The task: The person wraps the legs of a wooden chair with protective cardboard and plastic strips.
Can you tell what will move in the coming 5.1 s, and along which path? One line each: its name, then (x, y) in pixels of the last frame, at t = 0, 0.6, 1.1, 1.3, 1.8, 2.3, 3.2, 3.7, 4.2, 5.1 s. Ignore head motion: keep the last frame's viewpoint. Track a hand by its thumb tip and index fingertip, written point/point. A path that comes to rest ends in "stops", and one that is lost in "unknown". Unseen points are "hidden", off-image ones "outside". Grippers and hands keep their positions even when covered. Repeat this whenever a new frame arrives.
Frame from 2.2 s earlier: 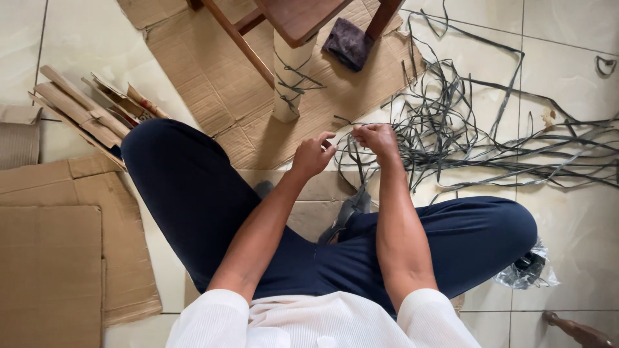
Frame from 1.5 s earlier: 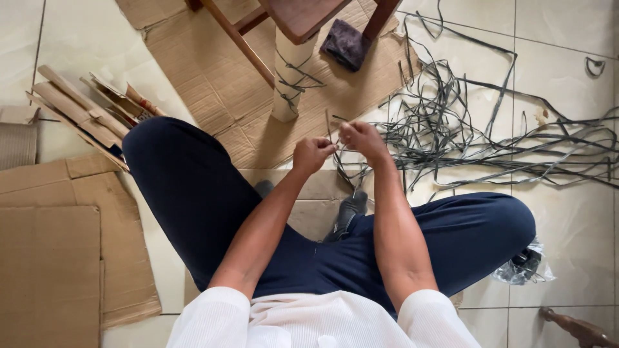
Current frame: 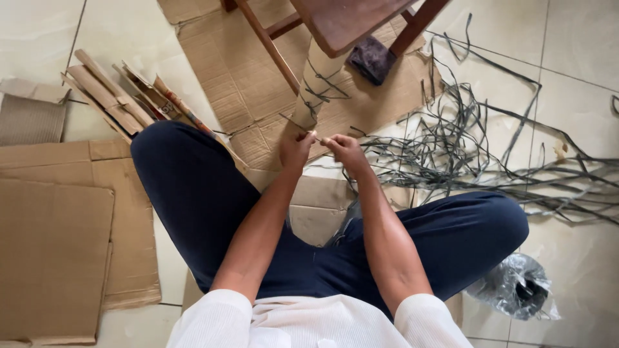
short dark plastic strip: (317, 138) (321, 110) (302, 115) (300, 120) (297, 115) (307, 126) (302, 158) (302, 156) (300, 158) (296, 160)
left hand: (314, 132)/(312, 137) (285, 108)/(285, 110) (283, 110)/(287, 106) (287, 111)/(289, 101) (277, 114)/(274, 106) (293, 136)/(286, 135) (305, 156)/(304, 159) (305, 163)/(300, 163) (301, 169)/(298, 166) (295, 159)/(289, 161)
right hand: (325, 140)/(322, 144) (366, 115)/(364, 120) (312, 102)/(310, 108) (306, 108)/(305, 110) (318, 109)/(317, 117) (328, 131)/(326, 136) (301, 179)/(301, 174) (307, 160)/(311, 158) (306, 158)/(309, 158) (302, 164)/(302, 158)

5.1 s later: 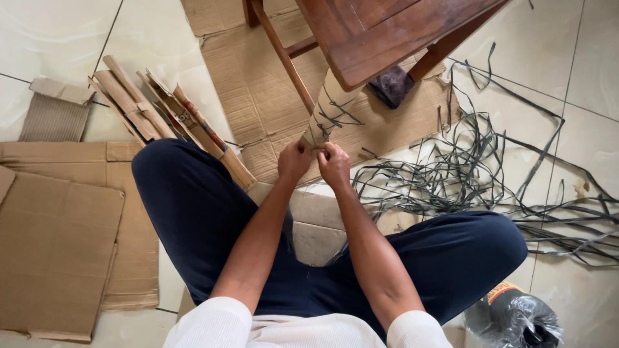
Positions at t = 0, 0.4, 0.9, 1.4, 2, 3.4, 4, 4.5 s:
left hand: (312, 145)/(306, 148) (312, 149)/(305, 151) (310, 156)/(304, 156) (311, 143)/(308, 145) (302, 140)/(313, 145) (300, 143)/(297, 145) stops
right hand: (319, 151)/(318, 145) (319, 147)/(316, 145) (319, 149)/(318, 144) (318, 151)/(318, 148) (318, 151)/(320, 149) (328, 146)/(332, 144) (332, 139)/(337, 141) (325, 150)/(325, 146)

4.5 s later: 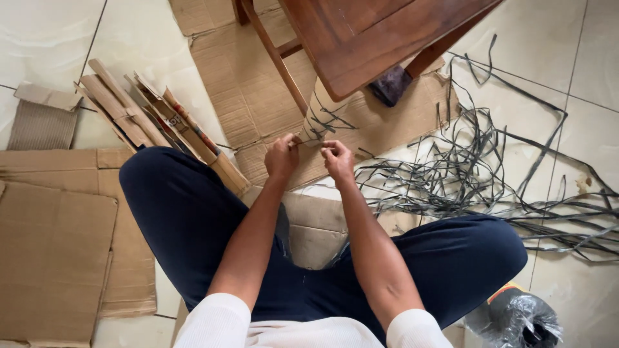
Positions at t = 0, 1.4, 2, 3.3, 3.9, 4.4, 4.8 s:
left hand: (295, 143)/(297, 142) (307, 141)/(309, 145) (307, 141)/(308, 149) (308, 143)/(305, 146) (301, 131)/(304, 135) (301, 121)/(304, 129) (318, 143)/(314, 145)
right hand: (323, 149)/(323, 145) (314, 150)/(315, 146) (316, 146)/(317, 145) (314, 151)/(314, 145) (319, 146)/(322, 147) (319, 150)/(324, 154) (320, 164)/(325, 164)

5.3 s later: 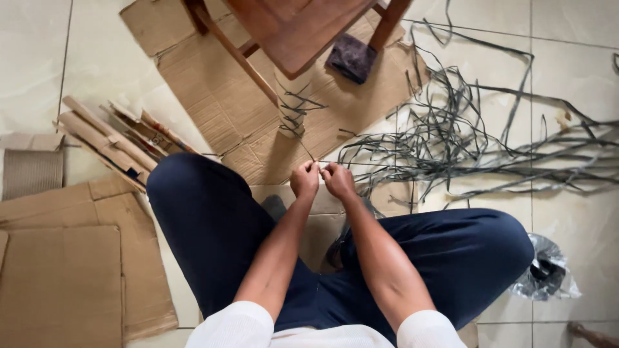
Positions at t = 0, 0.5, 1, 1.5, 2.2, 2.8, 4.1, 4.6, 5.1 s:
short dark plastic strip: (298, 138) (357, 119) stops
wooden chair: (290, 24) (290, 24) (290, 24) (290, 24) (290, 24) (290, 24) (290, 24) (290, 24) (306, 12)
left hand: (317, 162)/(315, 163) (364, 198)/(362, 196) (362, 195)/(360, 191) (332, 163)/(331, 159) (379, 53)/(355, 50) (437, 36)/(413, 36) (393, 53)/(367, 63) (385, 77)/(354, 85) (377, 89)/(353, 96)
right hand: (321, 169)/(324, 171) (391, 186)/(392, 184) (365, 202)/(370, 188) (340, 193)/(351, 179) (415, 174)/(421, 179) (439, 124)/(451, 124) (449, 131)/(447, 133) (438, 115)/(438, 115) (378, 21)/outside

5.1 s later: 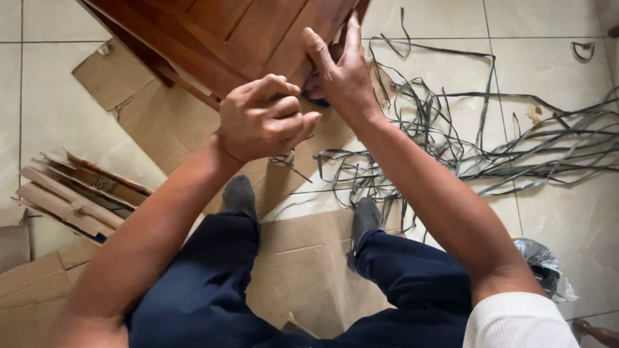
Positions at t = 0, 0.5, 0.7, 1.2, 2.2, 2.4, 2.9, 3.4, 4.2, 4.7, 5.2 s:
wooden chair: (237, 34) (258, 27) (253, 23) (254, 23) (240, 35) (242, 33) (242, 23) (260, 57) stops
large flat cardboard sheet: (208, 121) (208, 121) (208, 121) (208, 121) (224, 133) (225, 130) (229, 119) (246, 131) stops
left hand: (318, 113)/(295, 124) (369, 98)/(352, 100) (371, 103)/(350, 104) (199, 188)/(179, 191) (213, 201)/(205, 201) (218, 199)/(212, 200) (238, 192)/(231, 190) (301, 192)/(296, 183) (340, 176)/(337, 142) (350, 167)/(341, 134) (352, 169)/(341, 137)
right hand: (310, 36)/(349, 4) (352, 11)/outside (349, 5)/outside (354, 9)/outside (307, 63)/(338, 40) (318, 54)/(350, 38) (354, 20)/(374, 7) (355, 49)/(345, 33) (392, 114)/(396, 109) (389, 82)/(395, 74) (400, 104)/(398, 91)

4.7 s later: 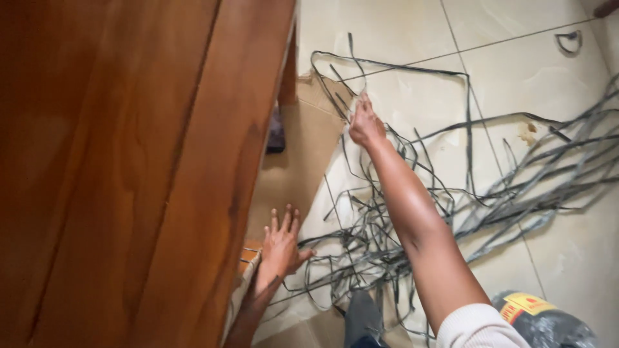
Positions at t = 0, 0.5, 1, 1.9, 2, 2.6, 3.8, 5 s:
short dark plastic strip: (365, 82) (376, 107) (346, 253) (257, 292) (257, 285) (279, 261) (249, 286) (246, 304)
left hand: (313, 255)/(295, 209) (316, 257)/(296, 212) (300, 282)/(300, 251) (232, 266)/(230, 258) (233, 265)/(232, 255) (237, 252)/(235, 241) (240, 274)/(237, 269) (256, 269)/(255, 272)
right hand: (351, 114)/(358, 99) (369, 143)/(365, 124) (359, 246)/(354, 242) (286, 276)/(287, 277) (282, 284)/(281, 286) (309, 240)/(308, 240) (284, 273)/(285, 268) (259, 301)/(261, 297)

